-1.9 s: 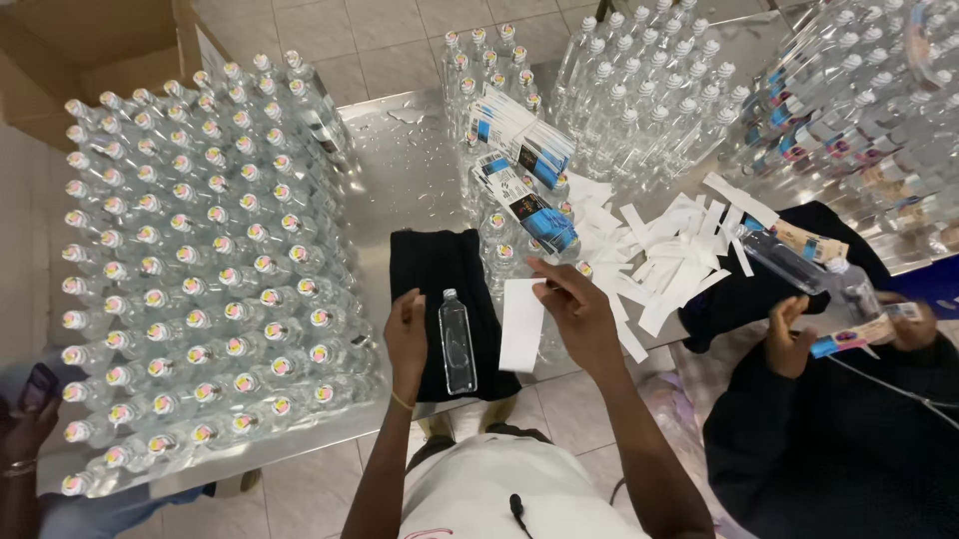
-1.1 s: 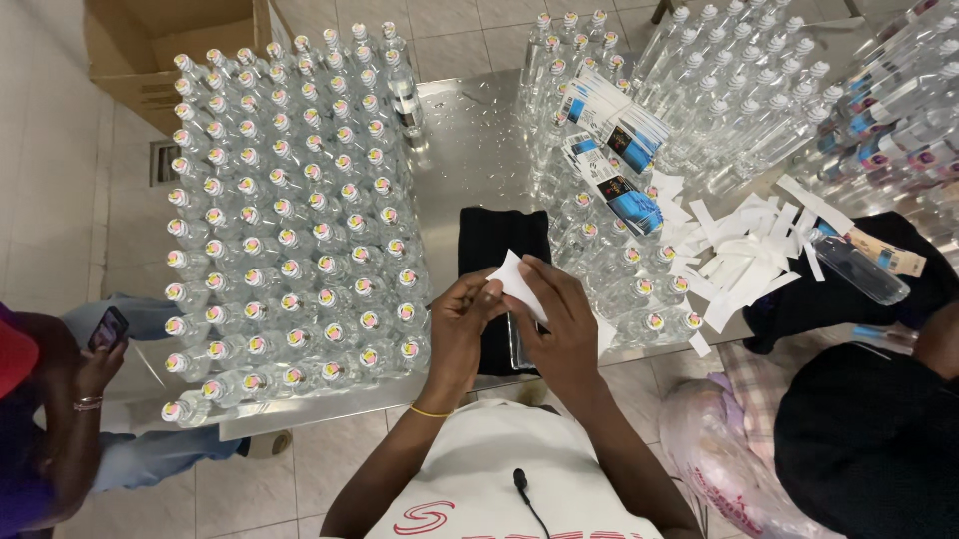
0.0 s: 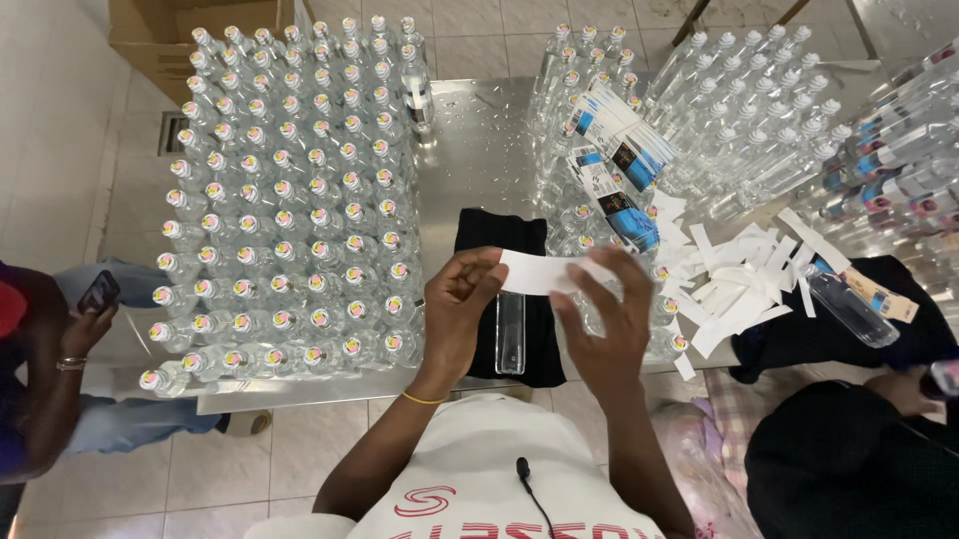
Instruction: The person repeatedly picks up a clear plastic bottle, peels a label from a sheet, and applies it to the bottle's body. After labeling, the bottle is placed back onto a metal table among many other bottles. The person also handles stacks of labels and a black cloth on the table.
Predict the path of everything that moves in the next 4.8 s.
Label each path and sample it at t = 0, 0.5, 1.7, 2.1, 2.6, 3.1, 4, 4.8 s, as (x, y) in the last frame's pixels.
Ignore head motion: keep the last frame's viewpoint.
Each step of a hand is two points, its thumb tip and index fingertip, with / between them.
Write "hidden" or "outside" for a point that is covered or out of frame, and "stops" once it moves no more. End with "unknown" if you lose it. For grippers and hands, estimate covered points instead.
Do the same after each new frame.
blue, black and white label: (551, 274) (538, 282) (548, 260) (540, 272) (579, 278) (648, 296) (742, 310) (677, 306)
white backing paper strip: hidden hidden hidden hidden hidden hidden (677, 255) (703, 227)
left hand: (500, 270)/(498, 252) (504, 285)/(503, 260) (500, 264)/(495, 256) (524, 251)/(524, 244) (562, 310)/(572, 277) (645, 293)/(657, 276) (659, 222)/(674, 224) (653, 304)/(652, 284)
right hand: (553, 291)/(571, 264) (516, 294)/(547, 254) (584, 256)/(589, 247) (590, 278)/(601, 251) (600, 279)/(602, 274) (652, 298)/(654, 288) (781, 336)/(789, 333) (692, 341)/(686, 329)

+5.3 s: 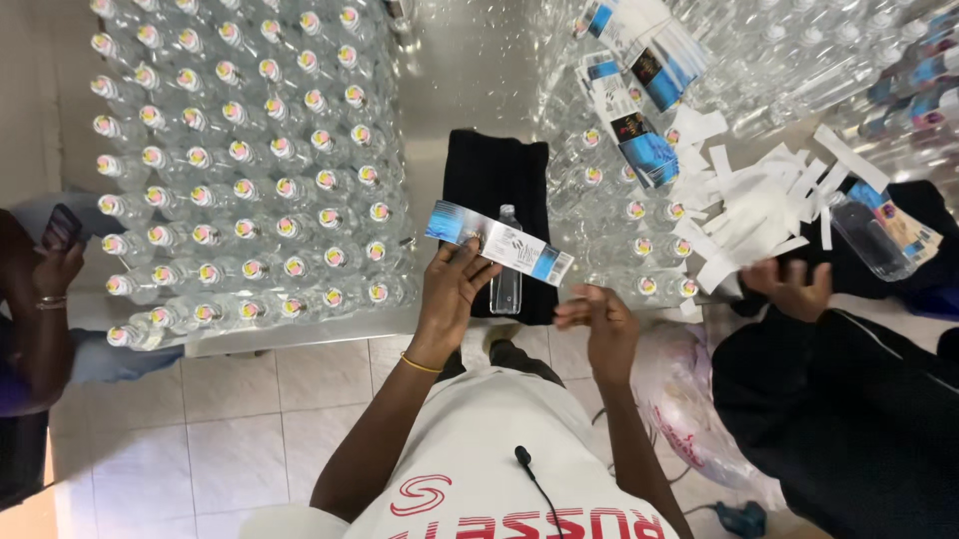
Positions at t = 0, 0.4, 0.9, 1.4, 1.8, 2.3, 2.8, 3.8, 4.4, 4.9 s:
clear plastic bottle: (506, 266) (506, 266) (506, 266) (506, 266) (506, 266) (506, 266) (491, 275) (581, 225) (491, 156) outside
blue, black and white label: (499, 243) (507, 280) (506, 291) (504, 292) (504, 291) (505, 289) (528, 299) (562, 245) (479, 165) (405, 7)
left hand: (475, 244)/(473, 243) (493, 280)/(490, 280) (488, 293)/(482, 288) (489, 298)/(482, 293) (490, 294)/(485, 292) (493, 294)/(486, 287) (508, 272)/(494, 256) (563, 290)/(534, 240) (492, 240)/(451, 220) (499, 273)/(490, 256)
right hand: (599, 291)/(575, 289) (527, 307)/(525, 293) (529, 292)/(529, 295) (527, 295)/(528, 298) (526, 294)/(527, 298) (497, 301)/(531, 287) (530, 331)/(570, 285) (534, 273)/(545, 212) (471, 179)/(495, 154) (389, 18)/outside

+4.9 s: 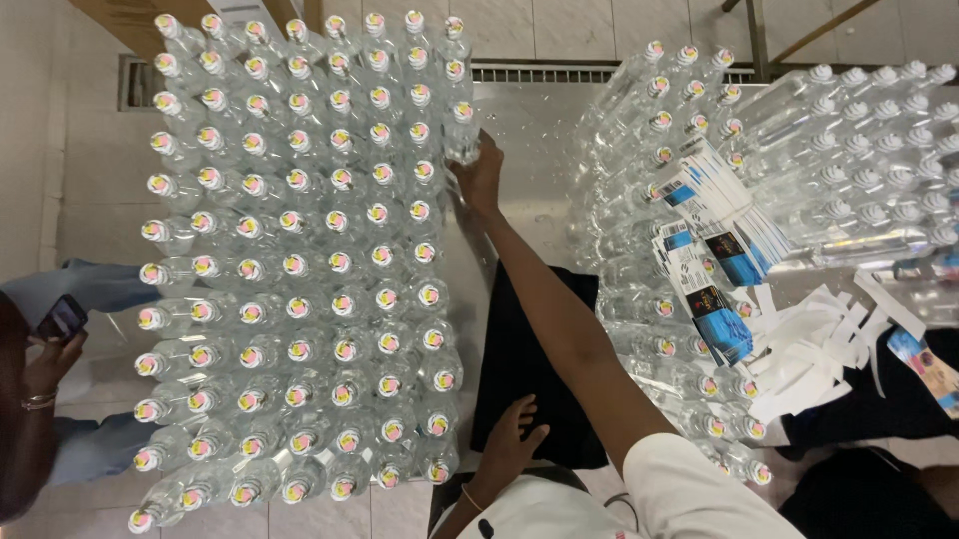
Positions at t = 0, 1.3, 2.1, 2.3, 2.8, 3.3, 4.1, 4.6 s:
clear plastic bottle: (463, 135) (445, 148) stops
clear plastic bottle: hidden (598, 374) (554, 404) stops
blue, black and white label: (463, 153) hidden (451, 176) stops
blue, black and white label: hidden (703, 289) (705, 503) (679, 515) (665, 445) (628, 525) outside outside
left hand: (548, 424)/(533, 395) (605, 376)/(555, 342) (679, 481)/(670, 438) (635, 469)/(637, 455) (574, 476)/(561, 450) (613, 523)/(596, 481) (621, 526)/(614, 482) (628, 510)/(620, 483)
right hand: (443, 156)/(462, 127) (706, 343)/(704, 330) (728, 487)/(755, 425) (690, 502)/(715, 442) (739, 443)/(765, 449) outside/(639, 525) outside outside

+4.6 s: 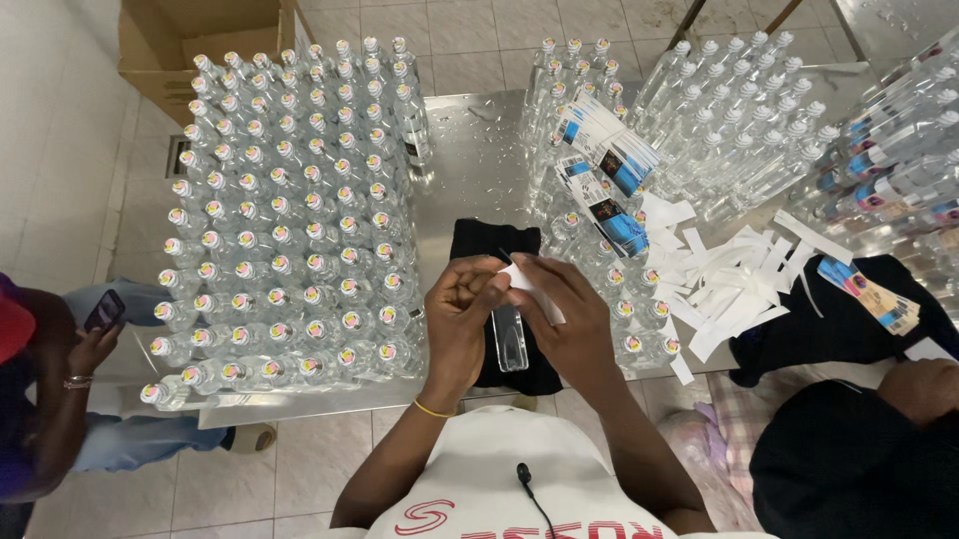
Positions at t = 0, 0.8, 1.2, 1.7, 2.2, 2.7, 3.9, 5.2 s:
blue, black and white label: (532, 289) (510, 264) (550, 297) (590, 292) (675, 307) (791, 327) (491, 308) (503, 352)
left hand: (501, 279)/(496, 264) (470, 248)/(457, 234) (547, 277)/(538, 248) (601, 311)/(598, 268) (674, 289)/(681, 282) (646, 187)/(654, 188) (477, 303)/(477, 298) (489, 353)/(484, 354)
right hand: (512, 291)/(516, 261) (561, 326)/(564, 325) (565, 292)/(568, 279) (599, 292)/(599, 287) (681, 314)/(683, 302) (832, 384)/(841, 377) (547, 338)/(539, 322) (525, 343)/(525, 350)

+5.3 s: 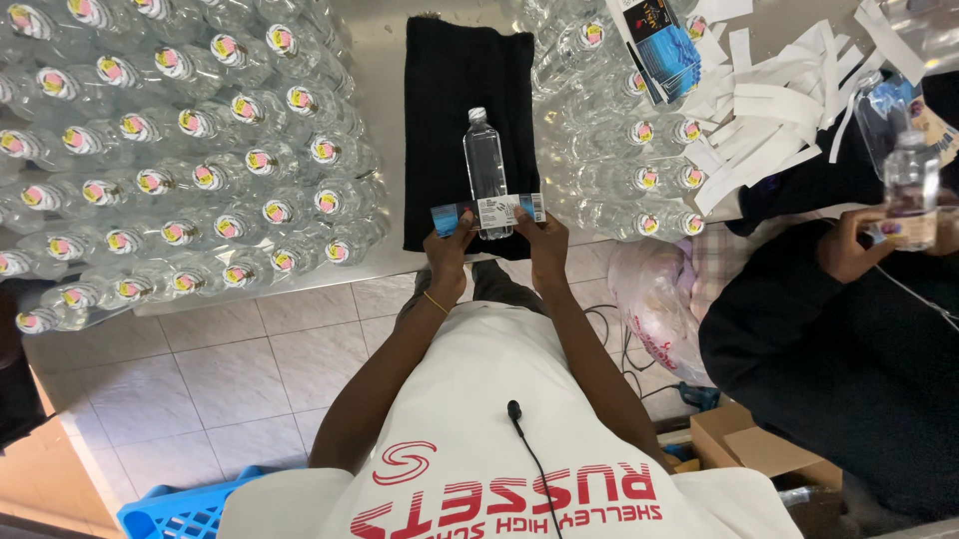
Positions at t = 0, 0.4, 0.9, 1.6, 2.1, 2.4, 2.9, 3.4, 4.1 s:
clear plastic bottle: (485, 171) (485, 171) (463, 205) (546, 171) (481, 172) outside outside outside outside
clear plastic bottle: hidden hidden hidden hidden hidden hidden hidden (556, 73) (474, 175)
blue, black and white label: (489, 213) (492, 211) (505, 229) (533, 218) (481, 199) (401, 18) outside hidden hidden
left hand: (471, 214)/(466, 212) (479, 209)/(474, 212) (476, 195)/(462, 188) (520, 267)/(499, 224) (508, 203)/(462, 156) (472, 207)/(418, 167) (481, 179)/(461, 153) (582, 74)/(555, 32) (498, 165)/(469, 147)
right hand: (516, 206)/(515, 208) (486, 223)/(521, 200) (509, 256)/(565, 206) (517, 233)/(533, 181) (472, 221)/(485, 165) (377, 18)/outside outside (628, 78)/(642, 47) (642, 62)/(639, 51)

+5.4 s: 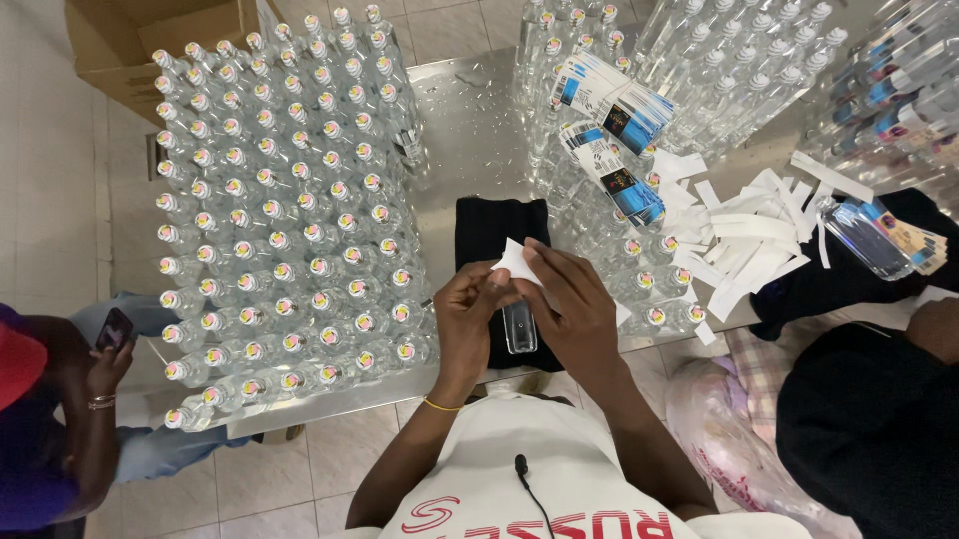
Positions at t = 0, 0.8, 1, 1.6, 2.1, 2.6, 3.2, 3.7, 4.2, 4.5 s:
blue, black and white label: (518, 262) (557, 251) (535, 263) (555, 282) (544, 288) (567, 264) (679, 254) (846, 322) (559, 269) (512, 283)
white backing paper strip: hidden hidden hidden hidden hidden hidden (570, 230) (680, 164) stops
left hand: (501, 270)/(506, 270) (500, 267)/(492, 255) (512, 273)/(507, 255) (528, 268)/(524, 257) (544, 262)/(524, 225) (543, 292)/(542, 249) (568, 200)/(581, 202) (746, 197)/(736, 169) (557, 267)/(560, 262) (510, 277)/(514, 277)
right hand: (518, 279)/(524, 248) (598, 239)/(661, 213) (523, 281)/(535, 248) (572, 259)/(573, 255) (581, 271)/(589, 240) (586, 268)/(577, 259) (730, 291)/(739, 283) (875, 346)/(873, 336) (611, 317)/(595, 310) (567, 332)/(553, 316)

